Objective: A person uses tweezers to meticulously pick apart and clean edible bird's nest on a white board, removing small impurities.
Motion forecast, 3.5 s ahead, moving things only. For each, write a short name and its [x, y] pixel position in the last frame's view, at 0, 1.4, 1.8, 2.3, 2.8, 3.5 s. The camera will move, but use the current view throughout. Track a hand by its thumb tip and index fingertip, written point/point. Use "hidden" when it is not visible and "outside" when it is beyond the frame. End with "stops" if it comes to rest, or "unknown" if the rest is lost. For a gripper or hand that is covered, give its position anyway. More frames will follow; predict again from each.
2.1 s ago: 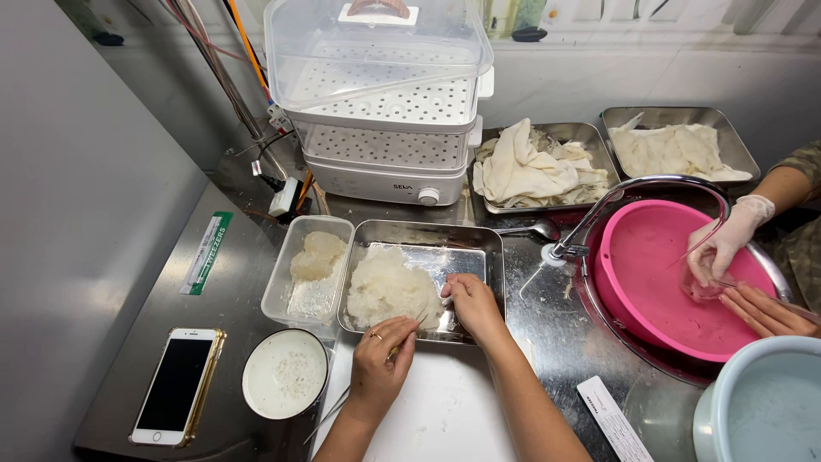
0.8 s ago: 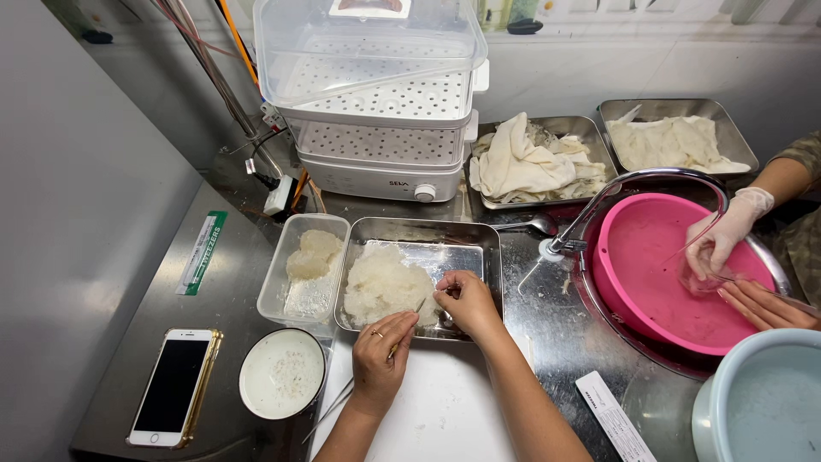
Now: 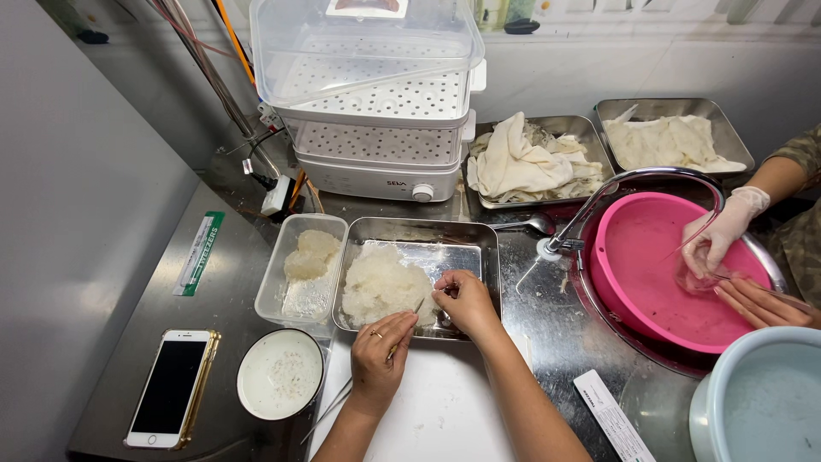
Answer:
metal tweezers with gold-tinted handle: [404, 331] [403, 331] [402, 330] [396, 324] [395, 322] [372, 337]
left hand: [409, 328]/[417, 317] [407, 329]/[415, 318] [407, 328]/[415, 319] [400, 326]/[406, 314] [398, 325]/[404, 313] [372, 345]/[377, 329]

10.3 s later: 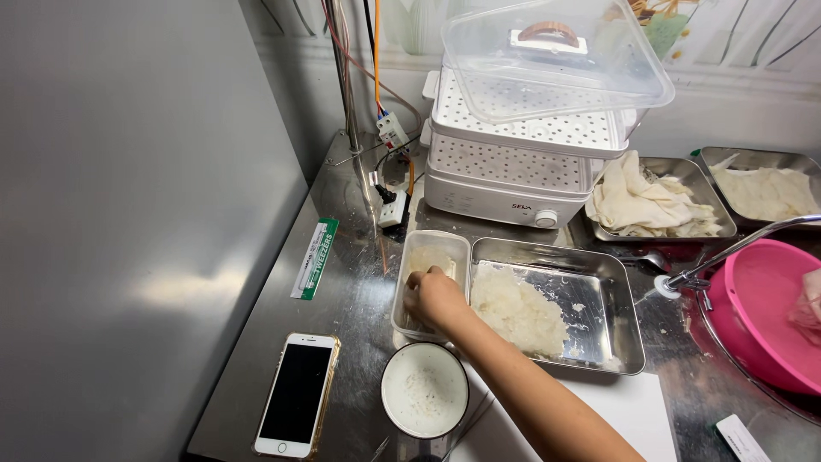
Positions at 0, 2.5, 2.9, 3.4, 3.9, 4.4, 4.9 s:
small piece of bird's nest: [416, 281] [533, 411] [553, 423] [557, 439] [568, 450] stops
right hand: [406, 302]/[413, 289] [540, 428]/[522, 414] [560, 452]/[554, 404] [572, 454]/[570, 419] [596, 449]/[588, 431] outside/[589, 460] outside/[590, 459]

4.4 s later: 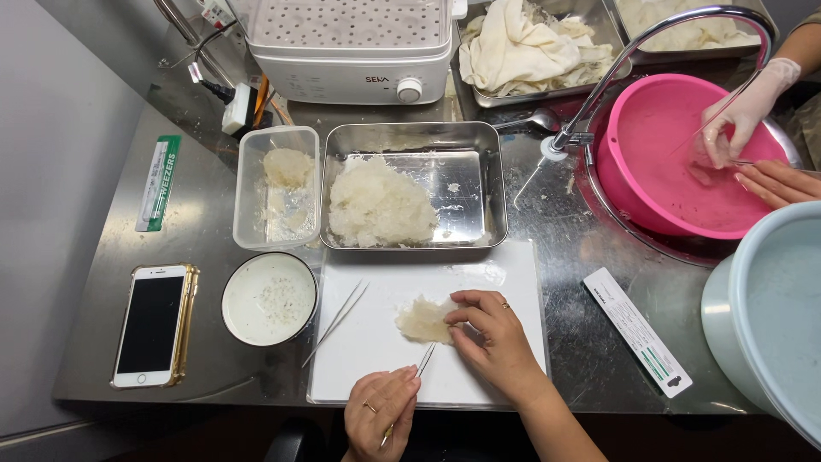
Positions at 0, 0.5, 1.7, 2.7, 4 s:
metal tweezers with gold-tinted handle: [409, 390] [411, 388] [409, 390] [272, 388] [374, 389]
left hand: [413, 393]/[418, 383] [416, 387]/[420, 377] [411, 391]/[418, 381] [274, 382]/[274, 371] [380, 403]/[378, 392]
right hand: [452, 328]/[447, 321] [452, 329]/[448, 320] [451, 335]/[449, 325] [410, 354]/[407, 344] [439, 333]/[433, 326]

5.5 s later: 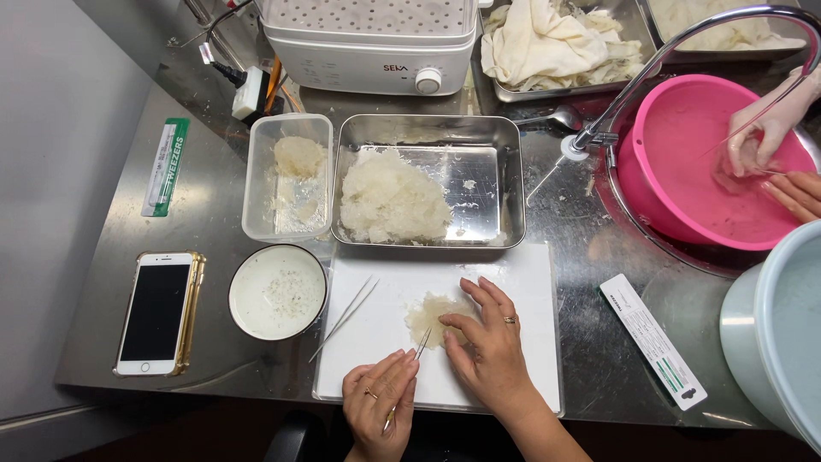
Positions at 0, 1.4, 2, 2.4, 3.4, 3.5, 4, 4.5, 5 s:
metal tweezers with gold-tinted handle: [408, 379] [347, 392] [396, 393] [363, 396] [407, 391] stops
left hand: [413, 375]/[418, 365] [355, 409]/[350, 396] [399, 394]/[405, 383] [369, 400]/[370, 387] [411, 390]/[416, 379] stops
right hand: [448, 332]/[443, 322] [436, 347]/[434, 340] [438, 345]/[436, 341] [437, 348]/[435, 333] [445, 338]/[443, 335] stops

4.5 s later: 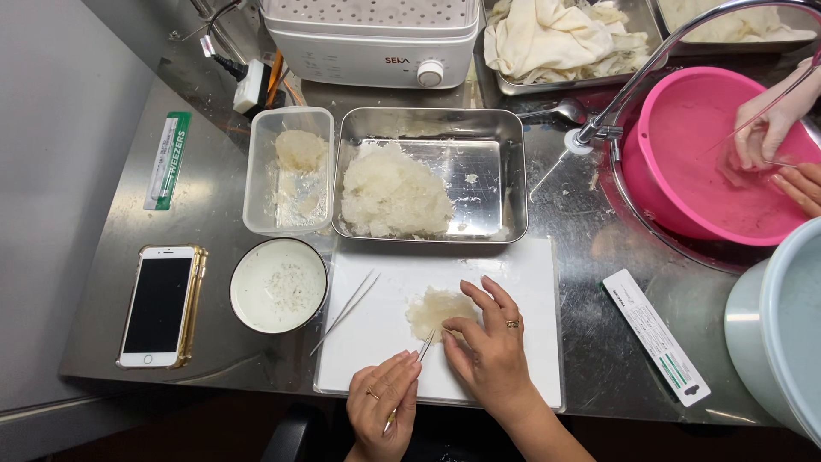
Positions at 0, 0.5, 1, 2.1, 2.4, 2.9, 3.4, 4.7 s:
metal tweezers with gold-tinted handle: [409, 380] [406, 381] [402, 387] [283, 385] [409, 395] [423, 390] [421, 389] [334, 376]
left hand: [413, 379]/[420, 368] [410, 380]/[416, 370] [407, 387]/[414, 378] [288, 376]/[286, 367] [415, 399]/[418, 383] [428, 387]/[436, 377] [425, 386]/[433, 377] [332, 383]/[337, 366]
right hand: [447, 331]/[447, 328] [446, 332]/[448, 328] [435, 343]/[438, 327] [466, 324]/[460, 320] [467, 325]/[463, 321] [466, 322]/[463, 320] [468, 323]/[463, 320] [467, 334]/[457, 329]

